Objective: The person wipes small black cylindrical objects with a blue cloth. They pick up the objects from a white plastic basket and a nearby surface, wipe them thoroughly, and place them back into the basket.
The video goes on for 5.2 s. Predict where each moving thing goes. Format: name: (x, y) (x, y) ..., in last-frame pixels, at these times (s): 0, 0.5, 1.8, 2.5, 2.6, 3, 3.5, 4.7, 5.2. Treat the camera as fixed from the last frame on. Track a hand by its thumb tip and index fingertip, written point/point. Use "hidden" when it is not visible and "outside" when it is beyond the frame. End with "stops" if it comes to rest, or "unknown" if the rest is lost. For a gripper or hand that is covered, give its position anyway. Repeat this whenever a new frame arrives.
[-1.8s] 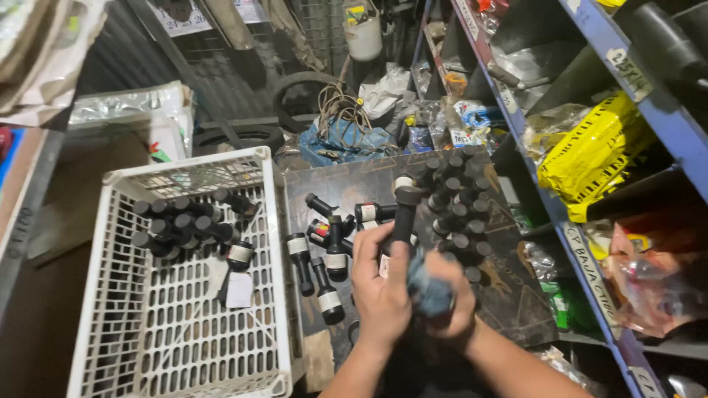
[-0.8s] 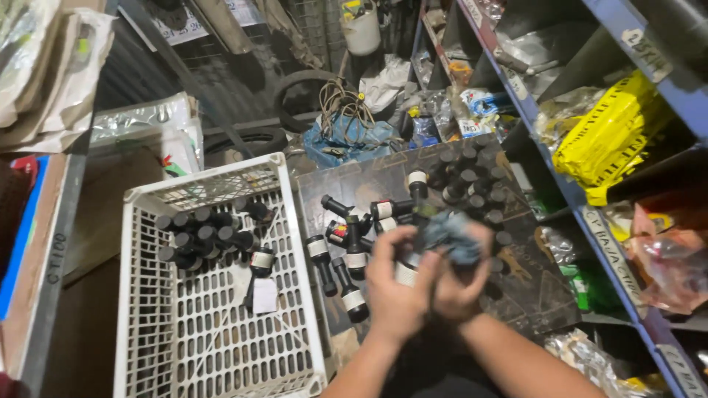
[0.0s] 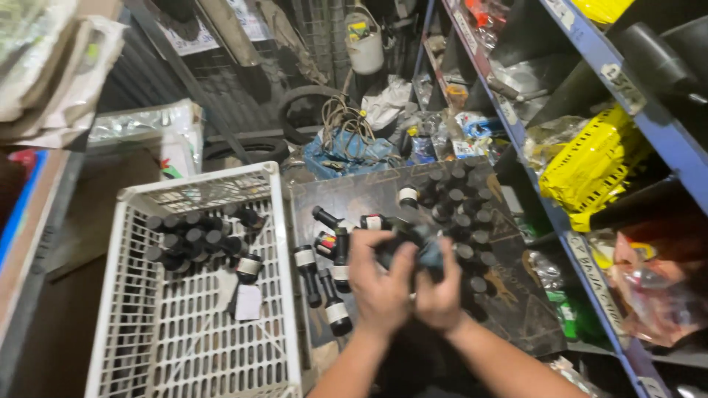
blue cloth: (429, 254) (355, 272) (443, 261) (330, 259) (299, 297) (382, 298) (354, 255) (373, 230) (393, 228)
small black bottle with white label: (398, 245) (338, 252) (407, 252) (320, 246) (307, 238) (354, 234) (349, 256) (249, 228) (249, 228)
left hand: (409, 251)/(393, 238) (338, 267)/(314, 240) (419, 260)/(408, 249) (286, 261)/(292, 246) (269, 252)/(279, 236) (351, 245)/(348, 236) (320, 262)/(334, 258) (373, 259)/(361, 236) (451, 258)/(439, 236)
right hand: (423, 276)/(443, 245) (344, 283)/(344, 260) (436, 275)/(454, 252) (318, 271)/(325, 246) (294, 314)/(297, 291) (393, 344)/(373, 284) (333, 273)/(329, 237) (375, 247)/(370, 218) (449, 263)/(452, 256)

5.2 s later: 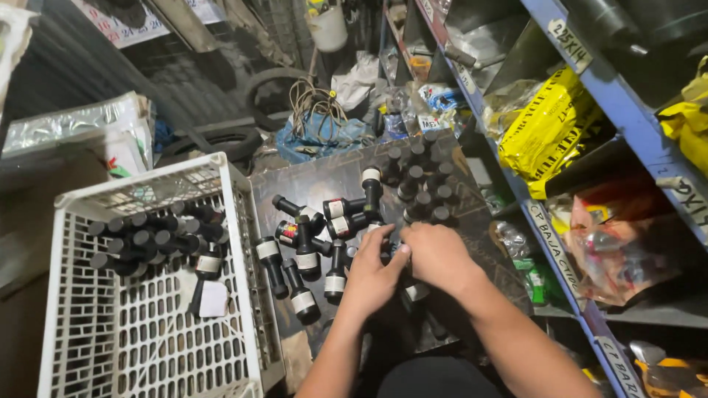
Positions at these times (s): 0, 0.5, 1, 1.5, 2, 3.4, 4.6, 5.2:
blue cloth: (341, 225) (362, 224) (244, 298) (318, 295) (399, 271) (293, 309) (379, 243) (274, 279)
small black bottle with white label: (389, 250) (339, 242) (228, 251) (289, 250) (371, 243) (257, 252) (343, 240) (251, 222)
left hand: (406, 250)/(395, 227) (334, 255)/(341, 214) (219, 267)/(232, 242) (277, 267)/(287, 246) (369, 262)/(371, 238) (256, 268)/(260, 238) (355, 249)/(346, 238) (253, 242)/(250, 219)
right hand: (410, 253)/(414, 246) (349, 245)/(346, 211) (238, 326)/(233, 298) (308, 318)/(308, 306) (393, 300)/(392, 278) (286, 338)/(291, 317) (375, 265)/(378, 241) (273, 302)/(269, 285)

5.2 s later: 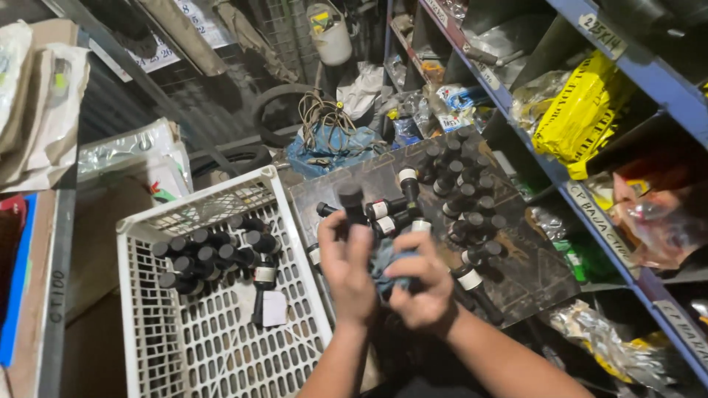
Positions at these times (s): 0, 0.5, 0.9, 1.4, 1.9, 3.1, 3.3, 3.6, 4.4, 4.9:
blue cloth: (389, 268) (435, 227) (482, 216) (441, 254) (380, 277) (478, 252) (443, 210) (404, 265) (412, 262) (417, 261)
small black bottle with white label: (354, 216) (397, 221) (437, 219) (405, 240) (370, 239) (454, 232) (425, 232) (369, 238) (453, 228) (379, 251)
left hand: (360, 235)/(350, 214) (420, 229)/(403, 223) (474, 229)/(453, 217) (401, 232)/(408, 223) (359, 256)/(378, 236) (488, 233)/(468, 213) (447, 231)/(429, 216) (370, 250)/(377, 238) (482, 231)/(460, 217) (386, 270)/(380, 239)
right hand: (391, 290)/(387, 273) (428, 239)/(430, 226) (483, 225)/(483, 217) (434, 267)/(437, 249) (378, 309)/(377, 295) (450, 214)/(438, 224) (441, 216)/(431, 207) (399, 288)/(402, 276) (456, 226)/(447, 245) (404, 268)/(398, 232)

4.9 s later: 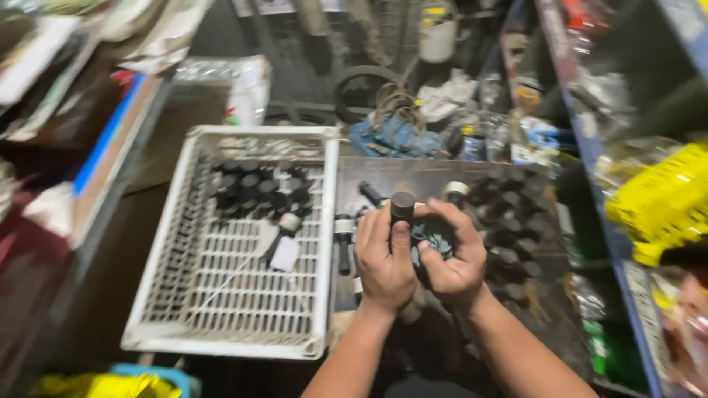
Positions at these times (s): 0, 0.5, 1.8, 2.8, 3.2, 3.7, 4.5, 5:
blue cloth: (434, 239) hidden hidden (375, 224) (471, 224) (503, 235) (419, 259) (497, 269)
small black bottle with white label: (400, 221) (248, 225) (210, 210) stops
small black bottle with white label: hidden hidden (486, 247) (373, 200) (448, 230) (481, 256) (399, 213) (458, 227)
left hand: (403, 223)/(408, 197) (222, 253)/(203, 222) (494, 268)/(484, 225) (368, 232)/(374, 194) (433, 255)/(440, 229) (471, 256)/(477, 229) (377, 227)/(401, 207) (493, 264)/(442, 206)
right hand: (418, 242)/(427, 204) (199, 227)/(207, 208) (499, 234)/(507, 212) (368, 239)/(381, 206) (476, 231)/(495, 215) (492, 248)/(523, 223) (414, 267)/(423, 260) (474, 261)/(485, 249)

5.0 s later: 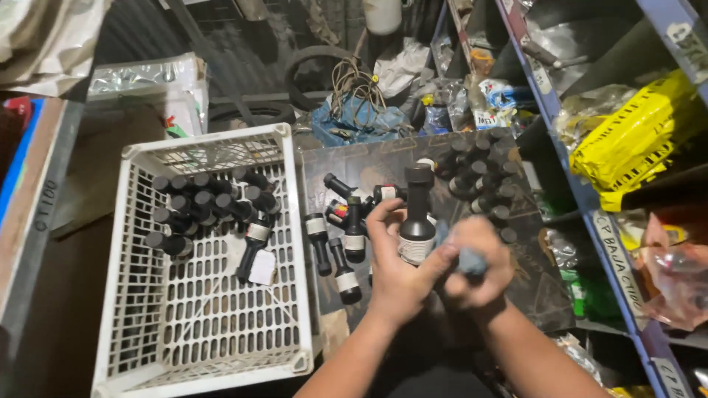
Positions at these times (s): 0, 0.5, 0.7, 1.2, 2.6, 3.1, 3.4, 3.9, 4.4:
blue cloth: (462, 254) (513, 208) (441, 263) (373, 225) (468, 225) (364, 252) (345, 256) (446, 214) (473, 253)
small black bottle with white label: (417, 219) (476, 219) (414, 221) (330, 229) (431, 226) (333, 214) (315, 210) (408, 212) (438, 223)
left hand: (457, 252)/(398, 200) (466, 235)/(480, 217) (389, 221)/(404, 204) (350, 239)/(331, 219) (449, 245)/(443, 234) (340, 233)/(323, 206) (314, 221)/(323, 207) (424, 229)/(409, 202) (446, 228)/(424, 207)
right hand: (439, 252)/(447, 236) (507, 210)/(525, 185) (429, 281)/(433, 252) (369, 237)/(374, 210) (464, 239)/(472, 203) (343, 279)/(359, 234) (335, 278)/(345, 249) (442, 231)/(446, 201) (472, 269)/(474, 248)

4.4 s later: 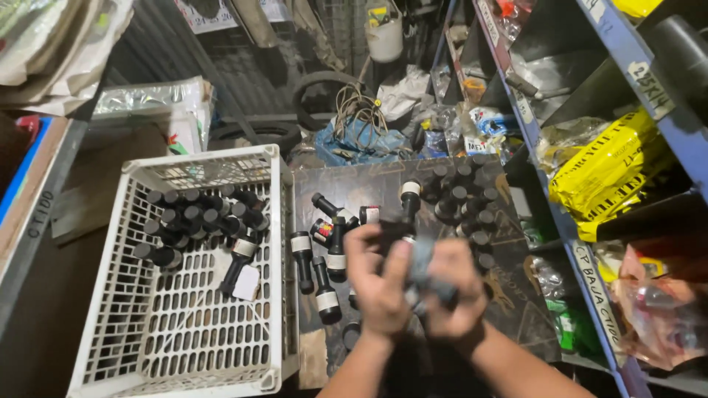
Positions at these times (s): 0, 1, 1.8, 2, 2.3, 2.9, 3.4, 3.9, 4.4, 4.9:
blue cloth: (427, 276) (380, 257) (444, 276) (445, 251) (388, 261) (388, 266) (459, 264) (432, 272) (355, 269) (372, 218)
small black bottle with white label: (396, 245) (336, 236) (405, 235) (407, 237) (351, 240) (346, 239) (424, 245) (400, 237) (300, 234) (361, 254)
left hand: (402, 251)/(385, 229) (349, 251)/(332, 229) (427, 250)/(402, 226) (418, 255)/(418, 232) (351, 252)/(351, 237) (352, 255)/(351, 248) (444, 257)/(416, 236) (409, 253)/(395, 239) (308, 249)/(298, 246) (345, 248)/(360, 234)
right hand: (426, 293)/(428, 271) (364, 275)/(384, 253) (432, 297)/(440, 264) (439, 272)/(452, 233) (384, 272)/(394, 242) (379, 281)/(393, 251) (449, 275)/(462, 244) (424, 278)/(440, 243) (350, 279)/(366, 247) (365, 280)/(379, 229)

